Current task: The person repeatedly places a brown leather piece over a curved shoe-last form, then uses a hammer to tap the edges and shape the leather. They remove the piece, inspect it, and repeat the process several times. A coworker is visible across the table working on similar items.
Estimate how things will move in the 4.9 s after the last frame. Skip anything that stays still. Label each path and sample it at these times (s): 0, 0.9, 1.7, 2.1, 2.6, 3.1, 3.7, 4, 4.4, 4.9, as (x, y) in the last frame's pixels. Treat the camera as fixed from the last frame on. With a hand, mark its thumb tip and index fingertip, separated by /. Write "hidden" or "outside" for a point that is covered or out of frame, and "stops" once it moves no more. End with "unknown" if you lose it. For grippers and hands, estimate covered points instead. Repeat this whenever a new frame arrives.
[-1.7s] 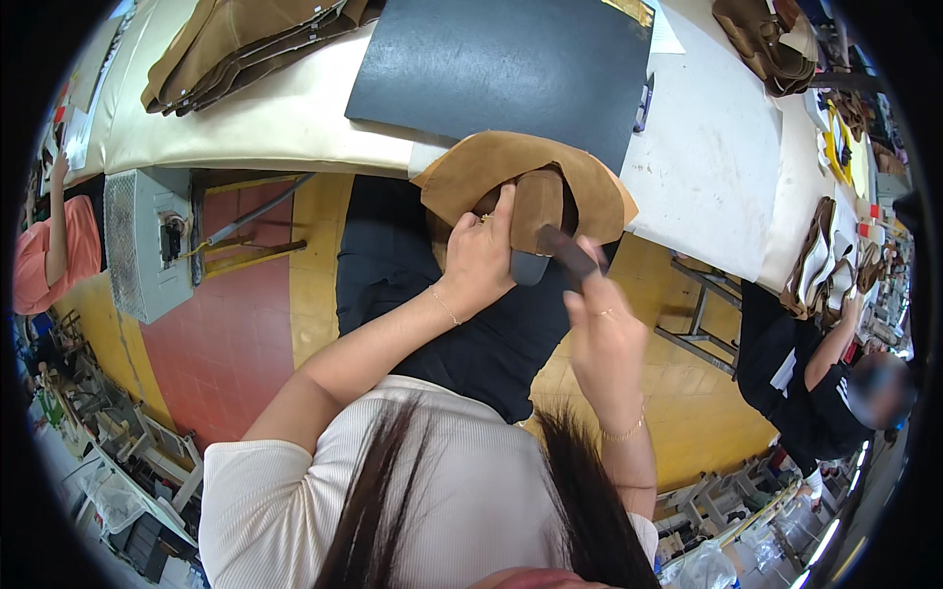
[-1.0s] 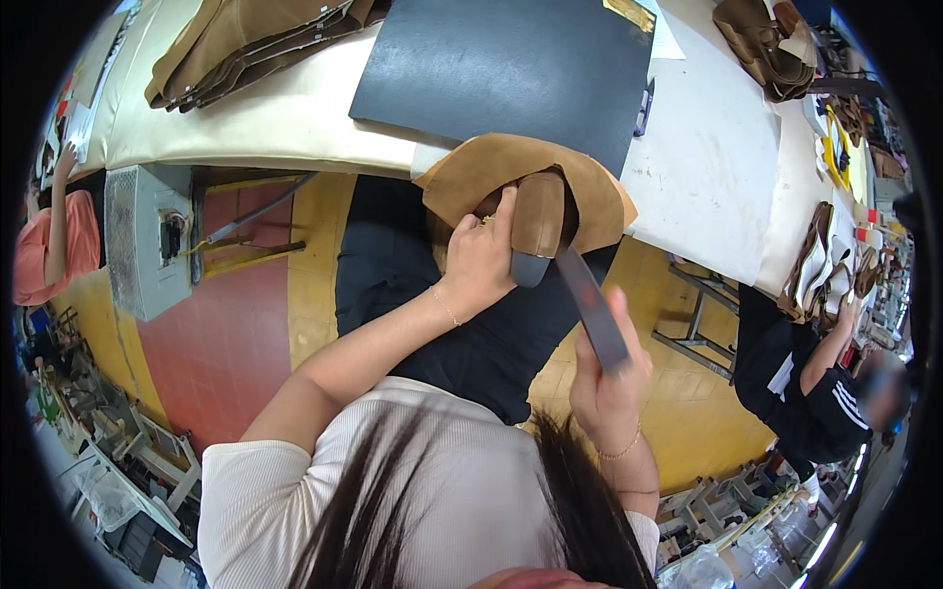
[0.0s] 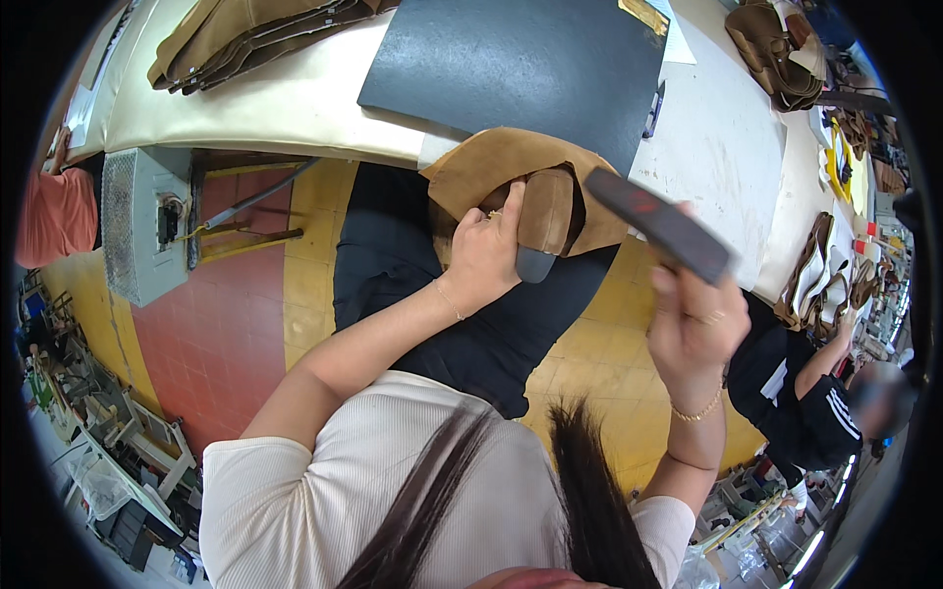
wooden-handled hammer: (660, 233) (583, 189) (657, 147) (576, 210) (575, 237) (649, 275) (579, 283) (572, 290) (614, 277) (558, 227)
right hand: (623, 256)/(626, 199) (630, 226)/(626, 174) (643, 204)/(642, 148) (611, 254)/(602, 195) (602, 274)/(611, 220) (612, 290)/(622, 263) (582, 307)/(598, 269) (587, 314)/(584, 272) (594, 300)/(607, 256) (602, 262)/(580, 207)

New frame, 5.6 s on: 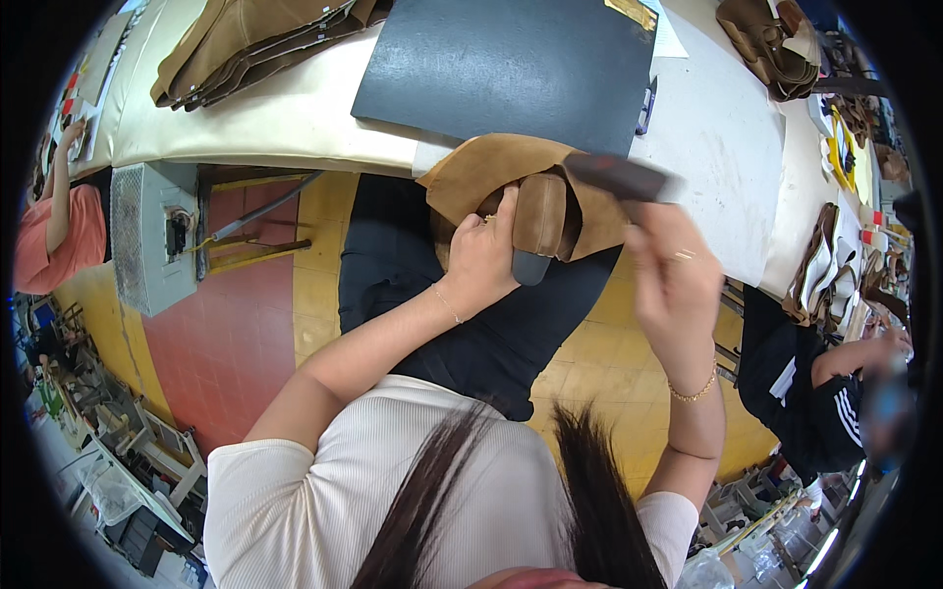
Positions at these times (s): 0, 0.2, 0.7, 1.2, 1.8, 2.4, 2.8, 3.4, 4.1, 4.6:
wooden-handled hammer: (625, 183) (620, 179) (665, 276) (592, 261) (614, 309) (666, 267) (657, 201) (662, 215) (538, 213) (549, 195)
right hand: (614, 233)/(607, 177) (636, 230)/(638, 185) (602, 292)/(619, 248) (586, 295)/(601, 249) (581, 314)/(601, 276) (625, 297)/(657, 253) (650, 242)/(659, 186) (652, 246)/(664, 190) (602, 241)/(549, 188) (607, 219)/(567, 165)

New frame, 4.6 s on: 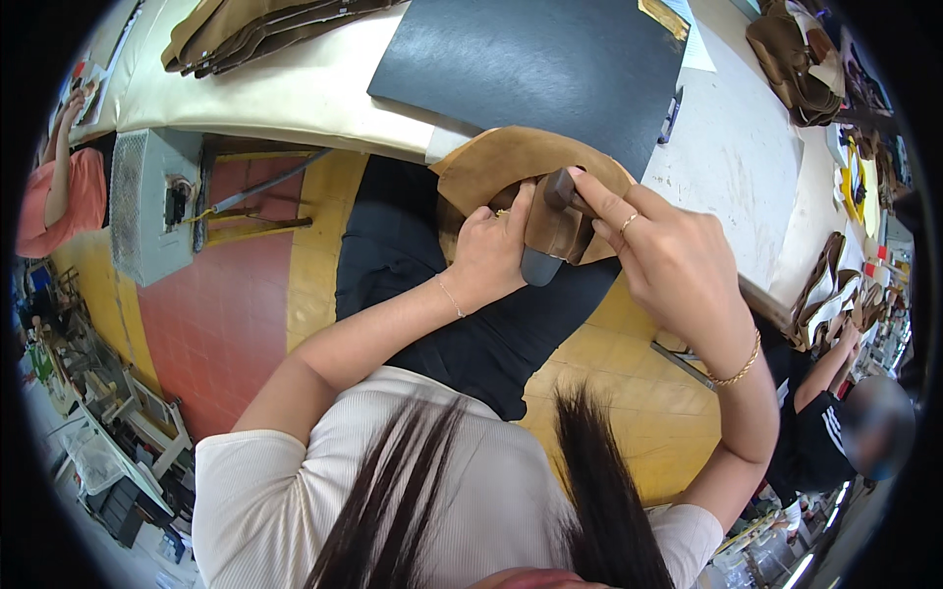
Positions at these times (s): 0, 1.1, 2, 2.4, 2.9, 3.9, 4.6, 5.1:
wooden-handled hammer: (567, 194) (701, 235) (589, 221) (655, 253) (589, 248) (625, 309) (649, 171) (573, 181)
right hand: (624, 225)/(590, 165) (644, 264)/(660, 217) (621, 263)/(611, 201) (615, 273)/(625, 212) (608, 291)/(619, 241) (586, 321)/(622, 281) (639, 227)/(638, 155) (624, 216)/(589, 160)

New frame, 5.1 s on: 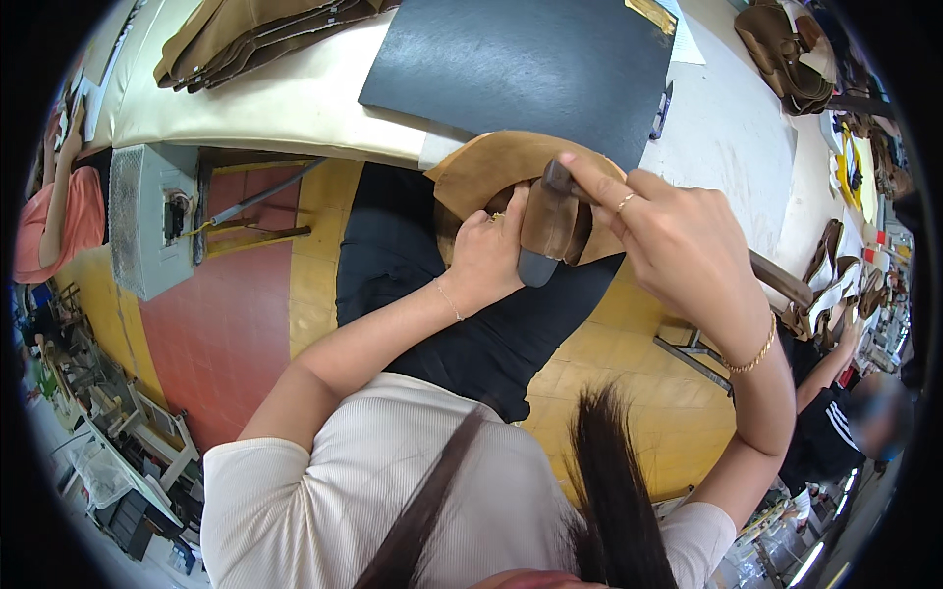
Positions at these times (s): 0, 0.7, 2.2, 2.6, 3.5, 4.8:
wooden-handled hammer: (566, 181) (608, 167) (572, 271) (636, 285) (573, 285) (593, 202)
right hand: (617, 214)/(581, 160) (630, 206)/(621, 149) (578, 305)/(600, 259) (591, 294)/(621, 245) (569, 312)/(580, 263) (608, 238)/(616, 189)

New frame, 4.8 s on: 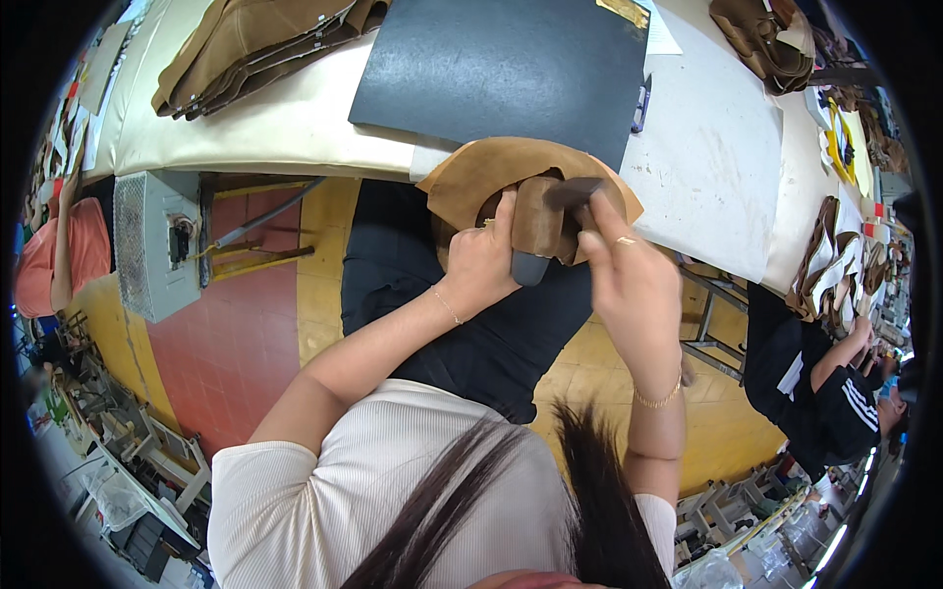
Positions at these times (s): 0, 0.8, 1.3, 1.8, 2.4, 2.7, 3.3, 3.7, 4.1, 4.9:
wooden-handled hammer: (578, 197) (558, 222) (691, 183) (714, 200) stops
curved brown leather piece: (533, 188) (535, 188) (530, 187) (540, 186) (526, 198) (527, 195) (553, 147) (547, 154) (451, 150) (263, 18)
left hand: (536, 251)/(505, 183) (529, 259)/(504, 189) (511, 265)/(494, 192) (527, 243)/(534, 183) (492, 288)/(487, 233) (444, 219)/(462, 226) (304, 139)/(320, 104) (280, 144)/(296, 97) (268, 151)/(273, 151) (349, 83)/(341, 42)
right hand: (595, 231)/(598, 183) (581, 259)/(570, 194) (682, 203)/(700, 163) (561, 231)/(565, 179) (546, 284)/(542, 254) (594, 245)/(569, 233) (741, 266)/(742, 242) (746, 277)/(744, 253) (627, 198)/(618, 178) (578, 119)/(573, 108)

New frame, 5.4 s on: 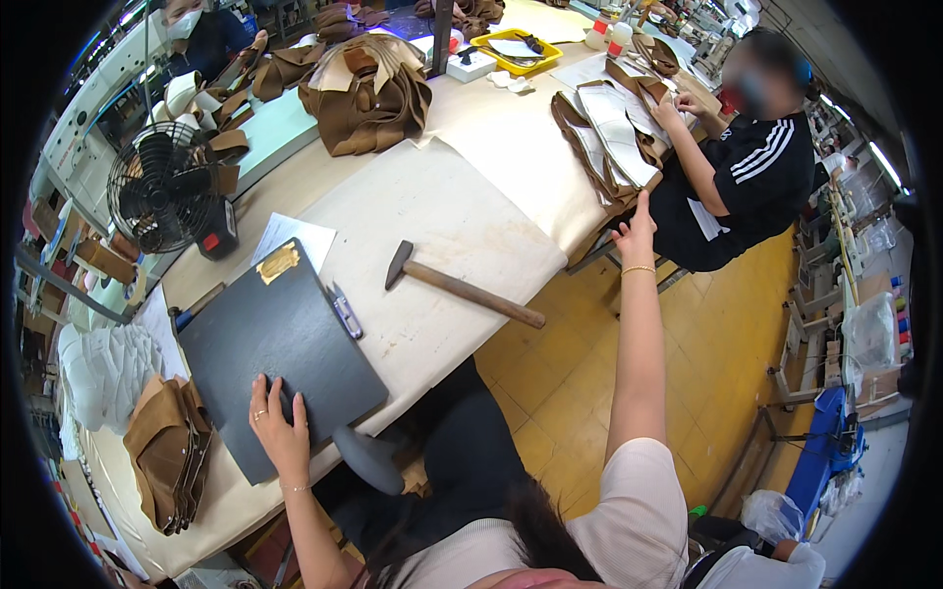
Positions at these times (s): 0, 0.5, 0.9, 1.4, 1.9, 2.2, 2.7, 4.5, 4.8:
bunch of white-lined leather pieces: (607, 143) (605, 148) (605, 144) (600, 142) (536, 139) (432, 175) (400, 196) stops
left hand: (295, 400)/(276, 382) (290, 404)/(274, 387) (293, 400)/(276, 384) (292, 402)/(276, 387) (296, 395)/(279, 379) (305, 392)/(287, 376) (160, 408)/(149, 396) unknown
right hand: (640, 187)/(636, 211) (635, 179)/(636, 196) (623, 178)/(646, 184) (609, 178)/(635, 183) (523, 141)/(515, 144) (385, 184)/(383, 189) (230, 346)/(228, 344) (91, 411)/(58, 359) (91, 412)/(66, 341)

